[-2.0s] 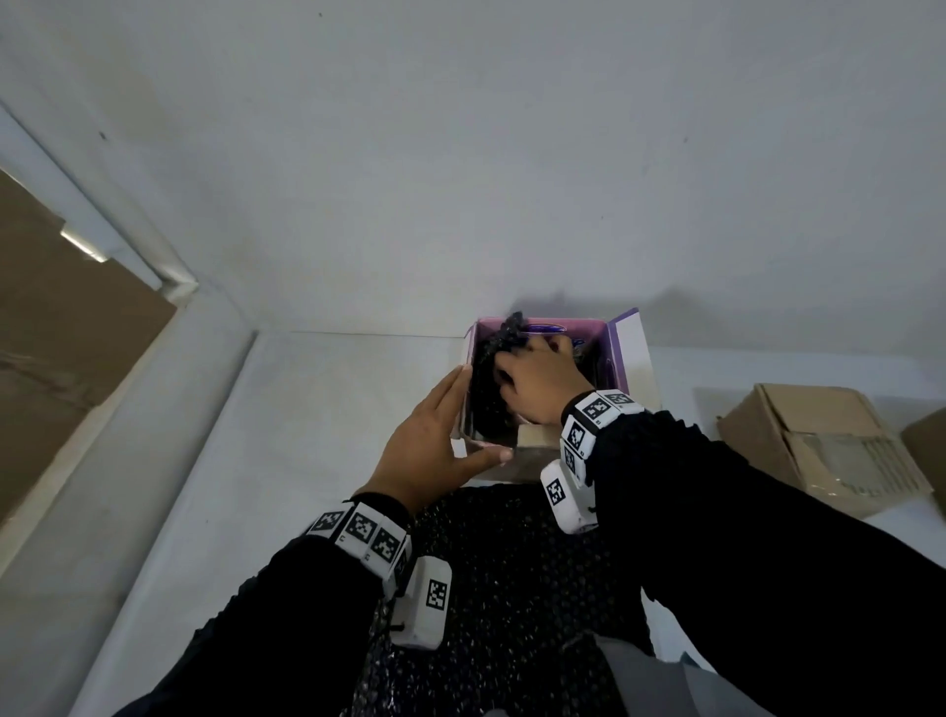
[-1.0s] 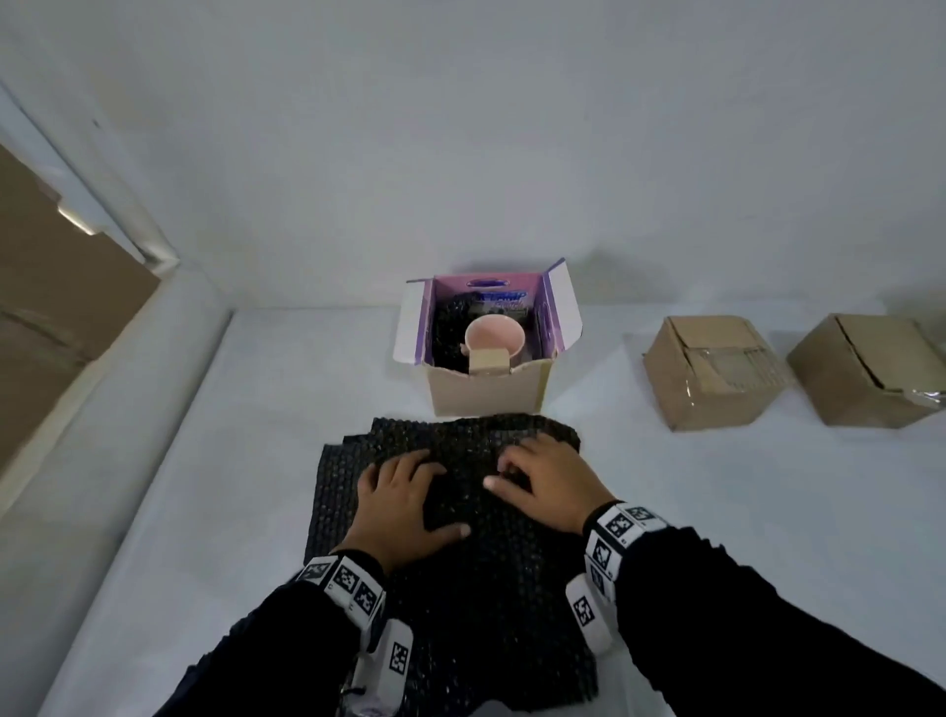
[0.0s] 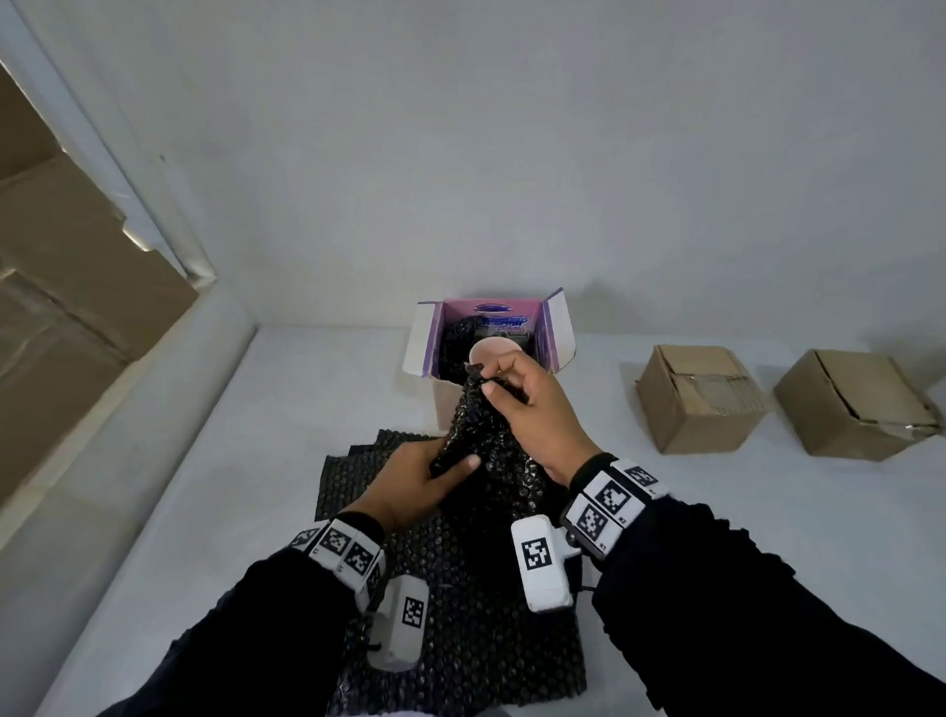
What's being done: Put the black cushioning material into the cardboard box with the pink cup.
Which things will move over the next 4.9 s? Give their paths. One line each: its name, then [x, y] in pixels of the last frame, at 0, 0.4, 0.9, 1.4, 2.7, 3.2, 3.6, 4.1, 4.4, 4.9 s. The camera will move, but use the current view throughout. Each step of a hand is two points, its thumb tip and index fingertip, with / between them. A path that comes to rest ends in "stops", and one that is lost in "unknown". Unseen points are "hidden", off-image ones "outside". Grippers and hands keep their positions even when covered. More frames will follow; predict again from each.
black bubble wrap sheet: [491, 458] [468, 399] [478, 384] [499, 300] [480, 332] stops
black bubble wrap sheet: [458, 606] [458, 606] [458, 606] [458, 606] [458, 606] [458, 606] [458, 606] [459, 504] [474, 466] [483, 428]
left hand: [480, 459]/[465, 468] [443, 395]/[460, 375] [469, 393]/[470, 351] [458, 303]/[463, 299] [468, 339]/[468, 345] [463, 367]/[464, 372] [456, 466]/[461, 426] [434, 451]/[427, 447] [446, 409]/[450, 403] [432, 411]/[440, 398]
right hand: [487, 387]/[485, 379] [464, 420]/[471, 396] [499, 394]/[505, 368] [531, 306]/[534, 289] [498, 333]/[495, 323] [506, 363]/[492, 346] [491, 515]/[495, 498] [512, 410]/[505, 407] [472, 471]/[494, 362] [522, 399]/[526, 381]

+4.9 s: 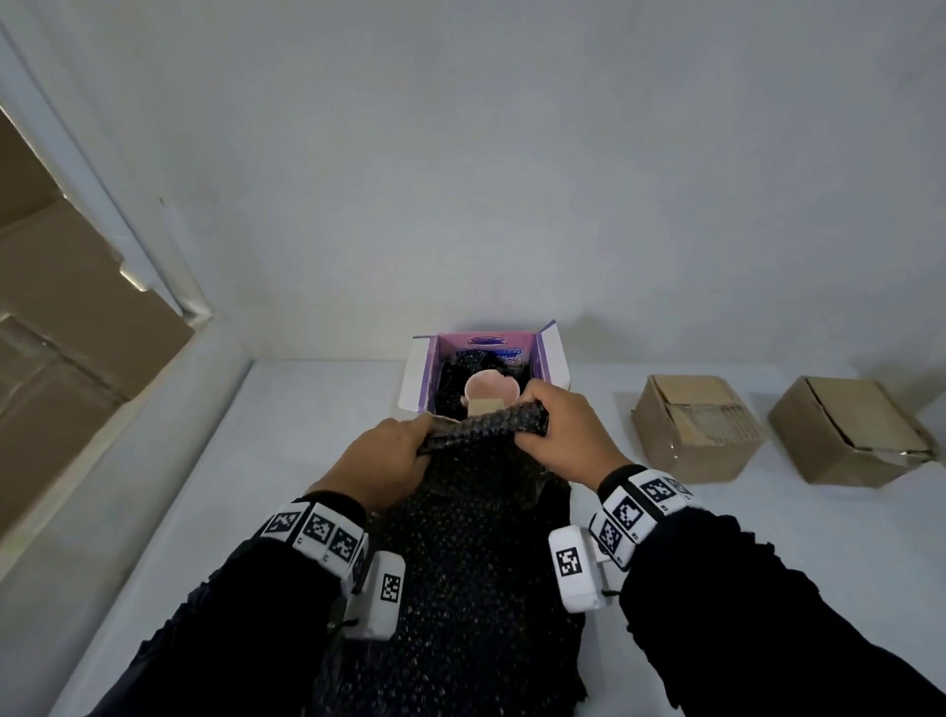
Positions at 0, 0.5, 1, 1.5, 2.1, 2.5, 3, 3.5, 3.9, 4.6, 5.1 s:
black bubble wrap sheet: [480, 480] [486, 403] [515, 337] [512, 361] [517, 371] [514, 368] [514, 363] [495, 365] [487, 363] [506, 369] [506, 369]
black bubble wrap sheet: hidden [482, 565] [482, 565] [482, 565] [482, 565] [482, 565] [482, 565] [482, 565] [482, 565] [482, 565] [455, 502]
left hand: [428, 449]/[436, 435] [443, 384]/[445, 319] [465, 313]/[474, 304] [488, 366]/[505, 353] [493, 369]/[497, 371] [491, 374]/[496, 371] [484, 382]/[482, 370] [486, 415]/[476, 379] [483, 410]/[476, 380] [450, 520]/[438, 459] [410, 463]/[368, 450]
right hand: [518, 435]/[522, 417] [514, 366]/[495, 351] [549, 347]/[543, 325] [500, 383]/[510, 376] [515, 393]/[534, 405] [514, 392]/[529, 393] [498, 413]/[530, 418] [513, 403]/[514, 387] [526, 381]/[516, 371] [488, 543]/[510, 502] [500, 465]/[490, 455]

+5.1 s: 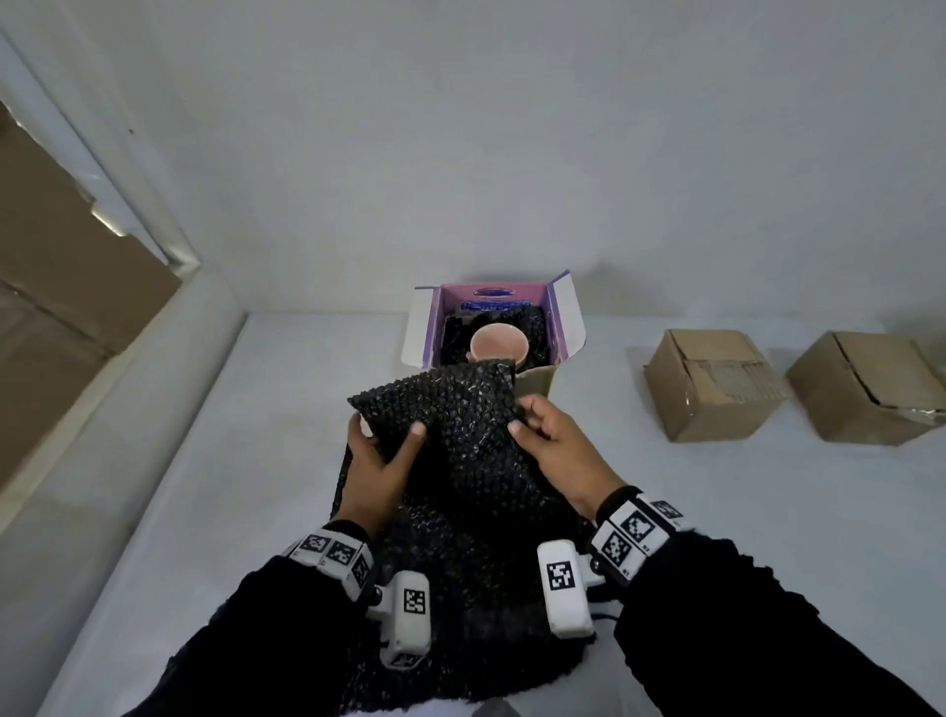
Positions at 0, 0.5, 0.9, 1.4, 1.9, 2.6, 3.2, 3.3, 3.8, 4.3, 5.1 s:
black bubble wrap sheet: [461, 458] [485, 390] [489, 379] [507, 361] [491, 347] [496, 352] [490, 344] stops
left hand: [416, 421]/[371, 407] [473, 374]/[476, 374] [485, 342]/[519, 352] [444, 372]/[441, 364] [412, 337]/[406, 329] [465, 355]/[461, 351] [472, 347]/[441, 363] [480, 334]/[445, 360] [477, 328]/[474, 324] [477, 375]/[488, 363] [483, 356]/[480, 357]
right hand: [510, 424]/[499, 414] [551, 352]/[566, 344] [517, 373]/[516, 354] [584, 333]/[559, 308] [594, 319]/[585, 301] [526, 347]/[524, 342] [518, 340]/[506, 306] [512, 351]/[494, 321] [520, 332]/[516, 323] [513, 367]/[497, 344] [528, 365]/[524, 360]

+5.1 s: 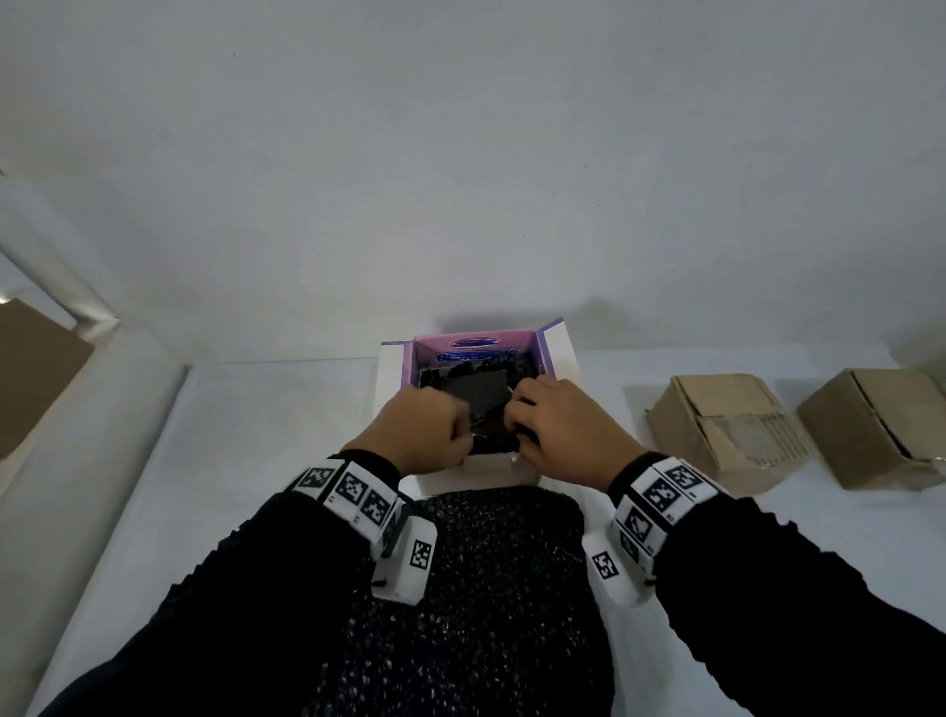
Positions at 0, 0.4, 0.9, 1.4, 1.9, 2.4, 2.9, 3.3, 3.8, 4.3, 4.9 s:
black bubble wrap sheet: [480, 398] [484, 431] [465, 435] [475, 443] [461, 445] [459, 446] [441, 439] [441, 439] hidden hidden hidden
black bubble wrap sheet: [473, 603] [473, 603] [473, 603] [473, 603] [473, 603] [473, 603] [473, 603] [465, 636] [466, 583] [477, 359] [472, 308]
left hand: [469, 430]/[465, 427] [455, 432]/[462, 411] [434, 406]/[423, 418] [439, 439]/[429, 433] [474, 475]/[431, 472] [469, 487]/[429, 480] [471, 546]/[463, 487] [470, 606]/[480, 553] [458, 516]/[443, 486] [396, 289]/[405, 238] [424, 394]/[408, 374]
right hand: [523, 439]/[517, 432] [517, 442]/[509, 421] [516, 423]/[536, 440] [507, 438]/[532, 452] [503, 457]/[527, 462] [546, 473]/[538, 456] [553, 549]/[550, 525] [541, 622]/[518, 600] [528, 522]/[524, 451] [596, 275]/[577, 260] [561, 384]/[549, 355]

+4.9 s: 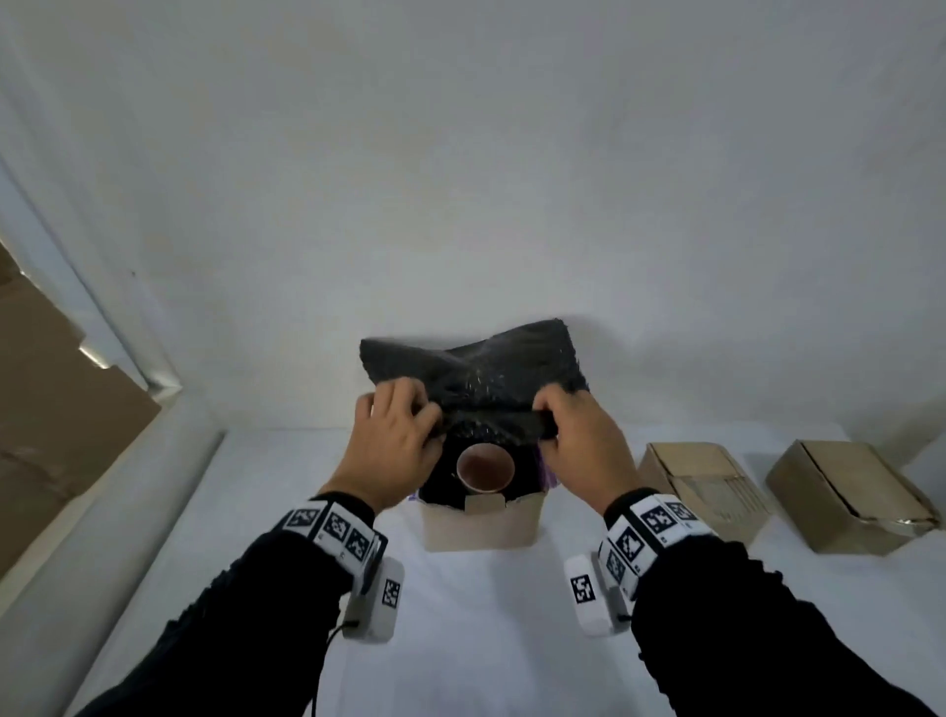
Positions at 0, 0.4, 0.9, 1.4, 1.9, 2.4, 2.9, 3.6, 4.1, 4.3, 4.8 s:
black bubble wrap sheet: [476, 381] [470, 438] [468, 445] [473, 460] [474, 460] [477, 462] [487, 473] [482, 484] [484, 498] [483, 491] [476, 503]
left hand: [438, 442]/[426, 426] [456, 475]/[452, 471] [467, 504]/[455, 505] [434, 524]/[454, 524] [446, 536]/[466, 523] [420, 435]/[408, 421] [456, 480]/[443, 495] [433, 507]/[432, 498] [456, 469]/[465, 451] [461, 451]/[456, 443] [462, 467]/[456, 471]
right hand: [547, 436]/[537, 412] [534, 469]/[517, 457] [500, 492]/[502, 494] [520, 518]/[500, 513] [509, 526]/[503, 520] [541, 434]/[540, 422] [510, 471]/[504, 465] [500, 436]/[515, 417] [516, 444]/[511, 442] [493, 472]/[487, 443] [484, 478]/[480, 447]

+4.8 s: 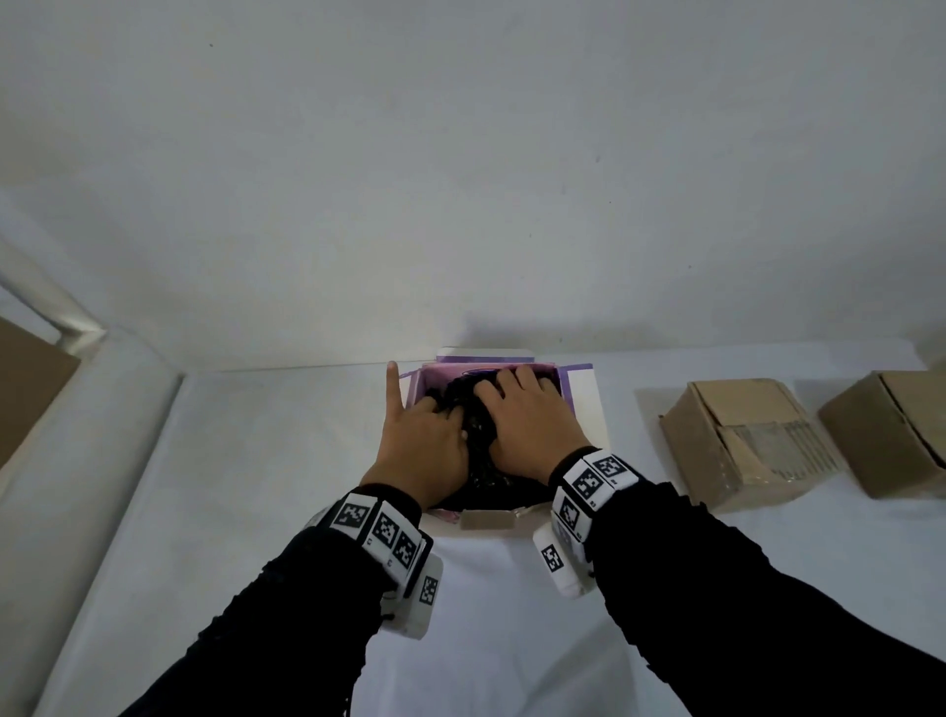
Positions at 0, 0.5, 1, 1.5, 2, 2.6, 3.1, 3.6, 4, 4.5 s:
black bubble wrap sheet: [480, 439] [480, 449] [482, 456] [482, 457] [483, 460] [483, 455] [477, 451] [473, 454] [477, 447] [491, 471]
left hand: [462, 426]/[456, 425] [465, 436]/[453, 428] [454, 476]/[457, 448] [476, 527]/[432, 531] [484, 528]/[429, 517] [439, 490]/[422, 486] [454, 492]/[459, 395] [442, 455]/[447, 418] [439, 472]/[438, 465] [428, 477]/[340, 419]
right hand: [490, 434]/[484, 395] [502, 429]/[502, 408] [519, 451]/[512, 440] [514, 501]/[542, 504] [521, 487]/[549, 478] [539, 469]/[540, 453] [484, 451]/[503, 394] [483, 458]/[470, 401] [497, 477]/[500, 476] [568, 443]/[589, 392]

